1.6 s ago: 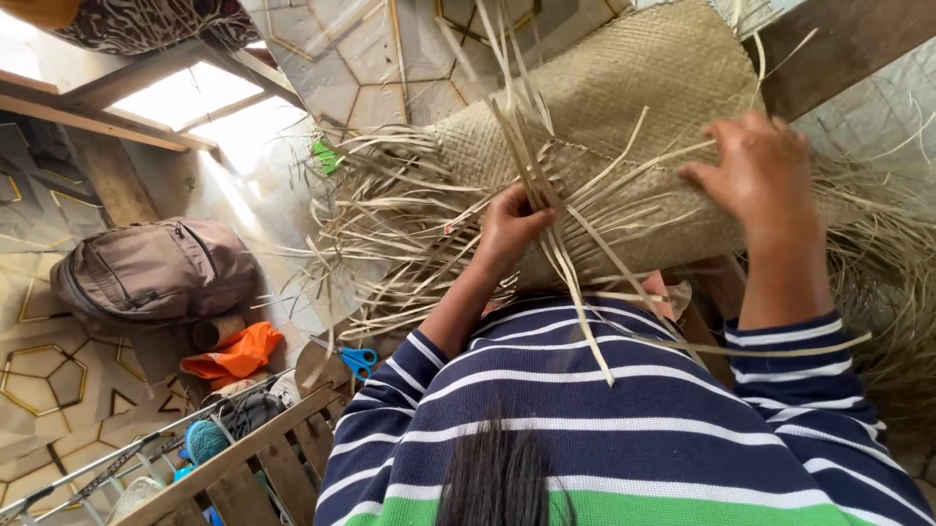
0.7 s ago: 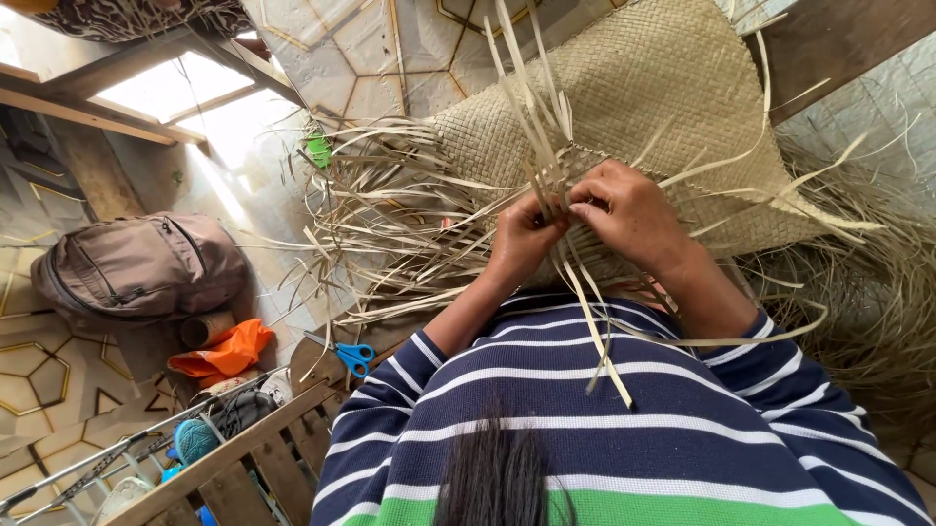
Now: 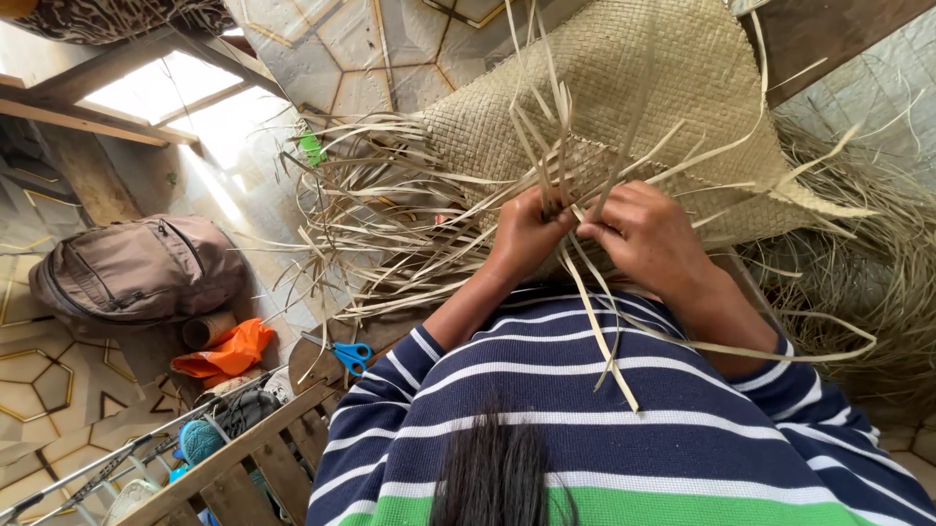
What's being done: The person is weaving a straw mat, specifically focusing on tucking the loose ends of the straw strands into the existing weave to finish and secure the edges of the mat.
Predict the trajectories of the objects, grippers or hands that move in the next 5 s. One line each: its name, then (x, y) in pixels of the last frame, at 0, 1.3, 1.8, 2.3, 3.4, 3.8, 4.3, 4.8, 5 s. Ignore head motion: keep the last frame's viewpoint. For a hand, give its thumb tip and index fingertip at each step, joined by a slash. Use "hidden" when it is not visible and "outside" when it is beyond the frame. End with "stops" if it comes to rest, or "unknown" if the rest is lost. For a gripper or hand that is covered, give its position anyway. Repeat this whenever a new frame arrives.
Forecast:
left hand: (576, 215)/(574, 205) (569, 214)/(566, 206) (559, 195)/(555, 189) (562, 218)/(545, 207) (548, 193)/(551, 194) (548, 212)/(545, 207) (524, 228)/(529, 217) (563, 219)/(579, 206) (559, 220)/(572, 197)
right hand: (573, 230)/(588, 228) (643, 175)/(568, 227) (608, 292)/(611, 288) (577, 232)/(573, 204) (581, 210)/(575, 201) (583, 203)/(561, 194) (568, 190)/(577, 186) (562, 178)/(575, 186) (558, 174)/(574, 186)

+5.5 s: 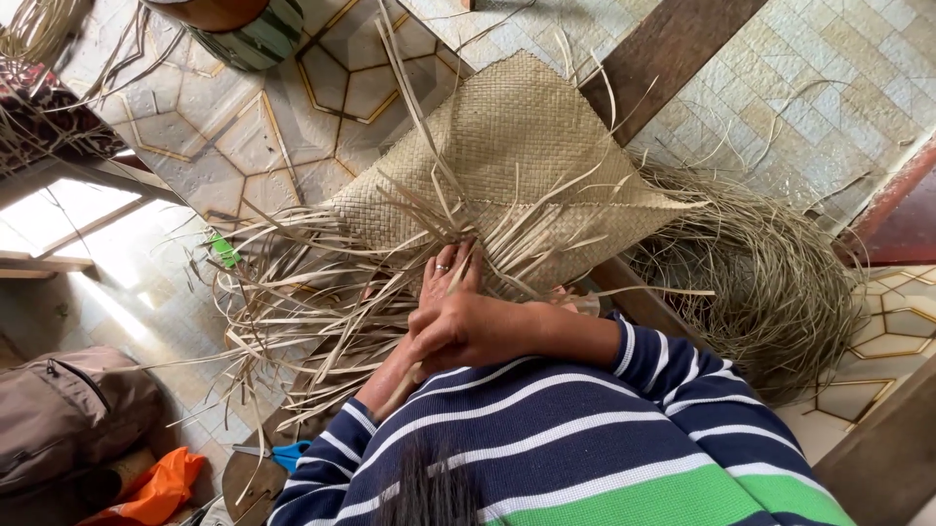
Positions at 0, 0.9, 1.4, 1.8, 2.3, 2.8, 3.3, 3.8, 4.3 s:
left hand: (475, 290)/(478, 257) (472, 260)/(483, 253) (471, 245)/(472, 249) (390, 230)/(400, 237) (373, 246)/(380, 243) (459, 280)/(459, 277) (454, 276)/(448, 279) (263, 309)/(270, 303) (428, 275)/(420, 265)
right hand: (418, 363)/(407, 356) (476, 251)/(478, 249) (481, 251)/(479, 250) (479, 251)/(481, 250) (469, 260)/(474, 258) (473, 259)/(468, 262) (469, 265)/(473, 259) (475, 261)/(476, 261) (494, 256)/(487, 260)

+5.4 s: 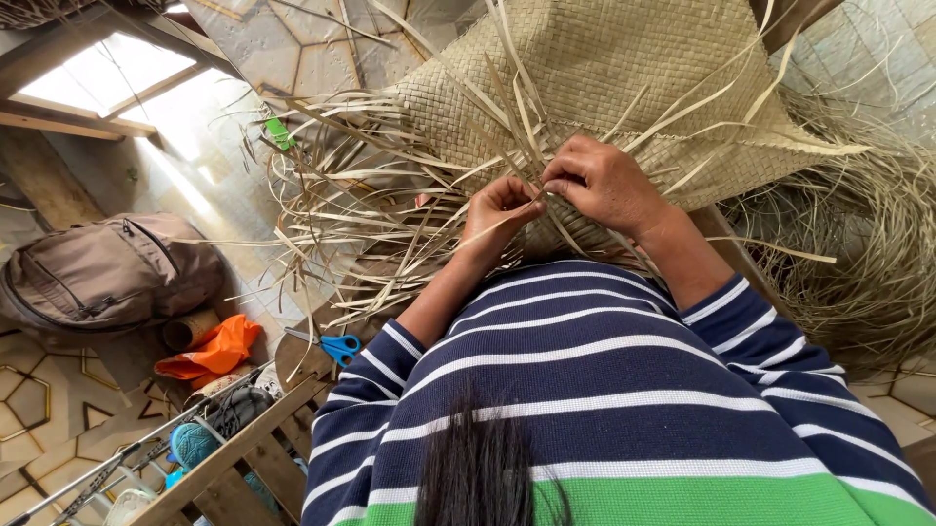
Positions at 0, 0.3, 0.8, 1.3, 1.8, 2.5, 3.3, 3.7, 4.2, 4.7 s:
left hand: (550, 204)/(538, 194) (509, 254)/(485, 247) (531, 206)/(521, 190) (527, 221)/(532, 223) (536, 231)/(541, 229) (546, 235)/(554, 229) (548, 238)/(549, 234) (556, 238)/(556, 236) (557, 235)/(557, 234) (559, 227)/(557, 229)
right hand: (541, 187)/(547, 181) (541, 188)/(549, 181) (539, 188)/(545, 178) (611, 151)/(602, 108) (609, 150)/(605, 130) (580, 197)/(576, 192) (583, 214)/(599, 236) (585, 208)/(588, 241) (570, 223)/(577, 237) (564, 244)/(583, 246)

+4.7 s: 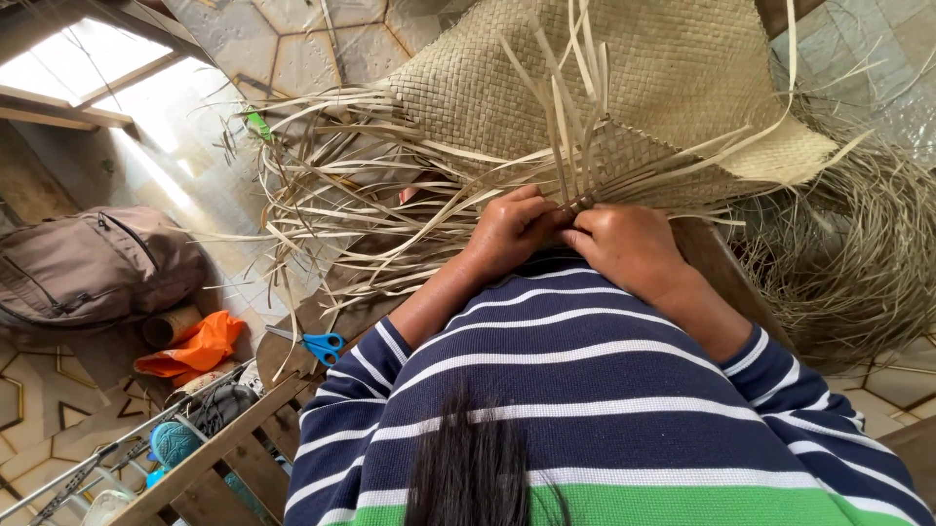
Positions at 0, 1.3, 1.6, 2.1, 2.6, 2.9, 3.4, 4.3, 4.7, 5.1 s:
left hand: (557, 215)/(555, 217) (569, 226)/(560, 227) (567, 228)/(557, 231) (577, 230)/(559, 236) (567, 221)/(550, 237) (565, 213)/(548, 229) (570, 225)/(562, 230) (565, 207)/(554, 226) (565, 207)/(561, 212) (567, 213)/(573, 205)
right hand: (562, 233)/(581, 234) (568, 198)/(572, 204) (576, 213)/(583, 215) (588, 189)/(590, 190) (661, 144)/(670, 145) (666, 139)/(658, 142) (567, 188)/(569, 197) (581, 234)/(579, 233) (611, 196)/(613, 190) (580, 220)/(581, 211)

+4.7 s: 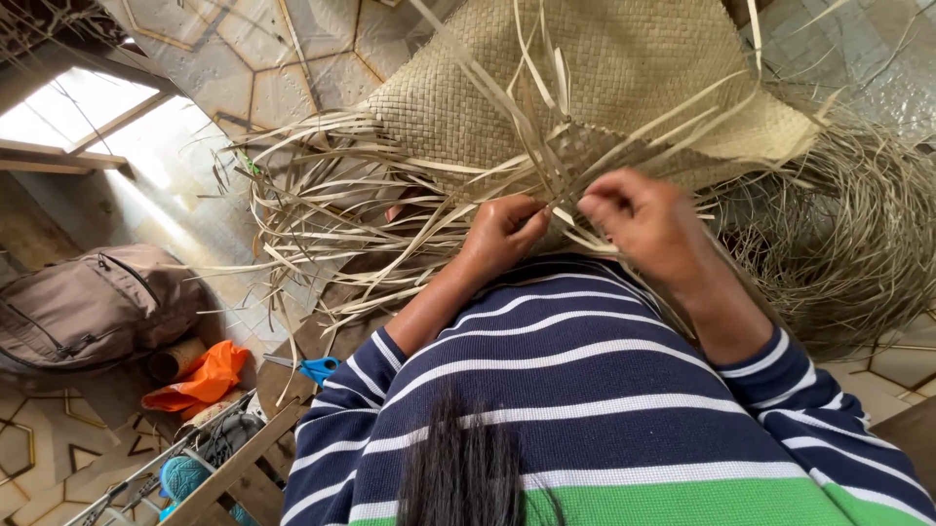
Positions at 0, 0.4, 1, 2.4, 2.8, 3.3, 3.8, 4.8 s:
left hand: (545, 214)/(543, 219) (548, 220)/(553, 212) (544, 214)/(535, 213) (556, 201)/(549, 204) (551, 207)/(547, 211) (544, 204)/(547, 203) (539, 201)/(535, 211) (548, 225)/(524, 210)
right hand: (587, 201)/(588, 195) (561, 226)/(561, 217) (556, 207)/(557, 215) (558, 197)/(580, 192) (546, 190)/(563, 190) (556, 242)/(567, 237) (563, 236)/(565, 227) (554, 194)/(550, 193)

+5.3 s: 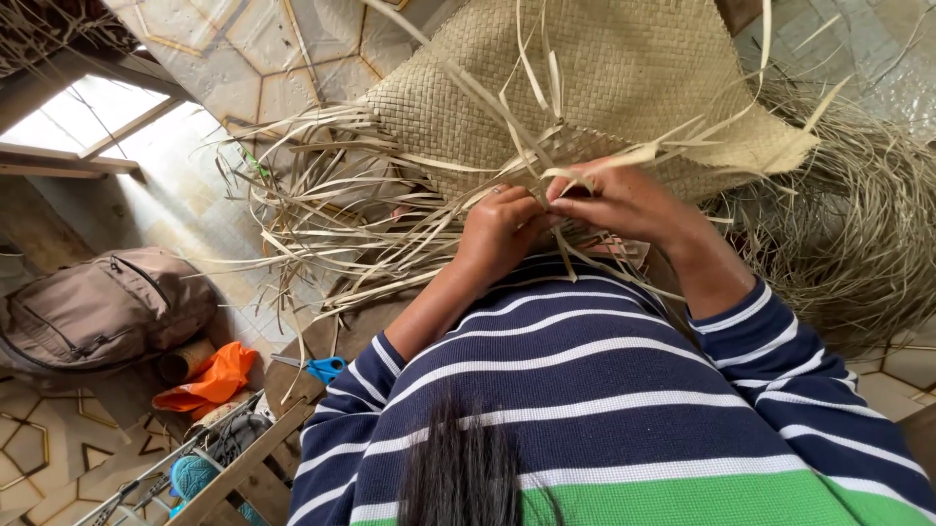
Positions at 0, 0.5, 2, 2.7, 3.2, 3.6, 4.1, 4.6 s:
left hand: (558, 220)/(540, 220) (550, 202)/(540, 205) (558, 205)/(557, 200) (557, 192)/(550, 199) (552, 192)/(549, 185) (570, 206)/(556, 202) (569, 195)/(571, 189) (567, 186)/(554, 187)
right hand: (556, 202)/(553, 202) (554, 221)/(568, 209) (550, 191)/(551, 186) (559, 236)/(554, 231) (563, 205)/(570, 209) (558, 149)/(582, 169) (586, 151)/(592, 137) (549, 165)/(556, 166)

